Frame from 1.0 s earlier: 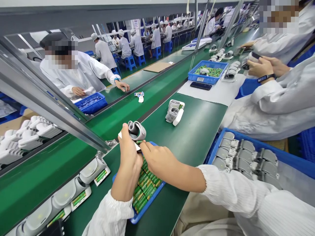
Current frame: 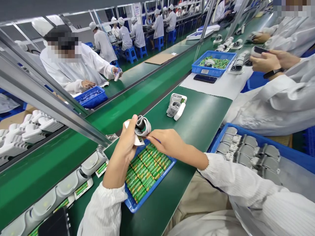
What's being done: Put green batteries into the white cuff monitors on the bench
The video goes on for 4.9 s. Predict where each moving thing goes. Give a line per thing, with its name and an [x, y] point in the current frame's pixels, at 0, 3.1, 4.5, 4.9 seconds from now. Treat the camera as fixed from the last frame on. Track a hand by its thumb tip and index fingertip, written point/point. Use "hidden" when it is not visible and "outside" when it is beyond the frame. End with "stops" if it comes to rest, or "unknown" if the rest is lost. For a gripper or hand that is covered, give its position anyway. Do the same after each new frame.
white wrist monitor with grey cuff: [139, 129] [260, 187] stops
right hand: [148, 138]/[149, 141] [258, 193]/[275, 194] [254, 182]/[275, 192] [257, 182]/[282, 189]

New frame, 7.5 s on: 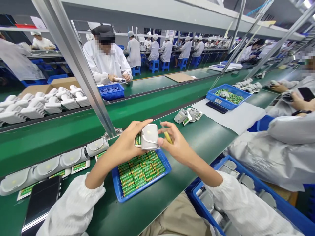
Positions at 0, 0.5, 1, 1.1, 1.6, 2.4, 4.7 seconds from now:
white wrist monitor with grey cuff: [148, 137] [145, 149] [140, 141] [139, 140] [141, 141] [141, 142] hidden
small yellow-handled screwdriver: [167, 136] [155, 143] [145, 149] [143, 152] hidden hidden hidden
left hand: [149, 149]/[152, 121] [144, 127]/[150, 137] unknown
right hand: [155, 137]/[159, 126] [148, 153]/[146, 136] [149, 154]/[147, 156] [148, 155]/[145, 156] [147, 159]/[144, 160] [147, 157]/[144, 158] unknown

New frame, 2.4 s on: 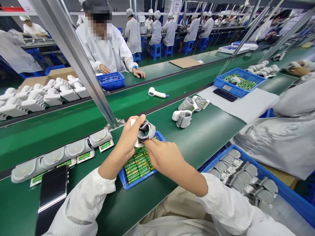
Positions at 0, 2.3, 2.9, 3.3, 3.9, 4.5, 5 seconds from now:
white wrist monitor with grey cuff: [144, 132] hidden hidden hidden [299, 198] stops
white wrist monitor with grey cuff: [182, 118] [182, 118] [182, 118] [181, 117] [178, 130] [172, 132] [139, 133]
small yellow-handled screwdriver: hidden hidden hidden hidden [210, 143] [211, 133] [154, 147]
left hand: [148, 113]/[140, 122] [145, 128]/[140, 124] [135, 111]/[132, 105] [182, 127]/[183, 108] [196, 134]/[185, 121] [186, 139]/[174, 118] [141, 116]/[141, 115]

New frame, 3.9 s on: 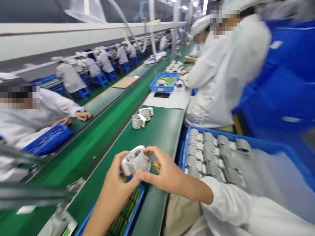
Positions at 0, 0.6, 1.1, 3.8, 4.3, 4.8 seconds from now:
white wrist monitor with grey cuff: [135, 163] [127, 172] [92, 202] [193, 163] [240, 155] [244, 161]
small yellow-handled screwdriver: [156, 165] [146, 163] [109, 212] hidden hidden hidden
left hand: [141, 166]/[132, 154] [127, 188]/[120, 160] [67, 199]/[82, 183] unknown
right hand: [139, 174]/[143, 154] [146, 164]/[141, 172] [116, 211]/[115, 220] [199, 166]/[198, 160] [243, 153]/[259, 157] [236, 150]/[240, 151]

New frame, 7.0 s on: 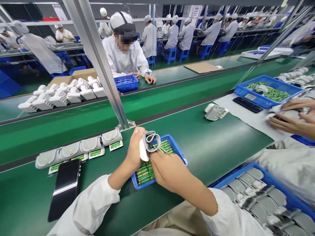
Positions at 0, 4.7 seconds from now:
white wrist monitor with grey cuff: [150, 144] outside
right hand: [153, 161]/[153, 163] outside

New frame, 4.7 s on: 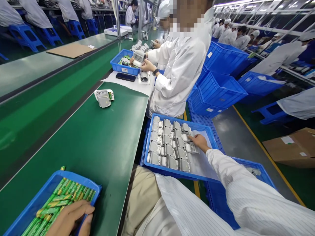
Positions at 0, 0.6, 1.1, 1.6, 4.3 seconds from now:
white wrist monitor with grey cuff: [192, 147] [193, 148] [192, 148] [188, 159] hidden
white wrist monitor with grey cuff: [104, 98] [104, 98] [104, 98] [104, 98] [64, 181]
right hand: [189, 137]/[194, 139] [189, 140]/[196, 143] [189, 144]/[195, 147] unknown

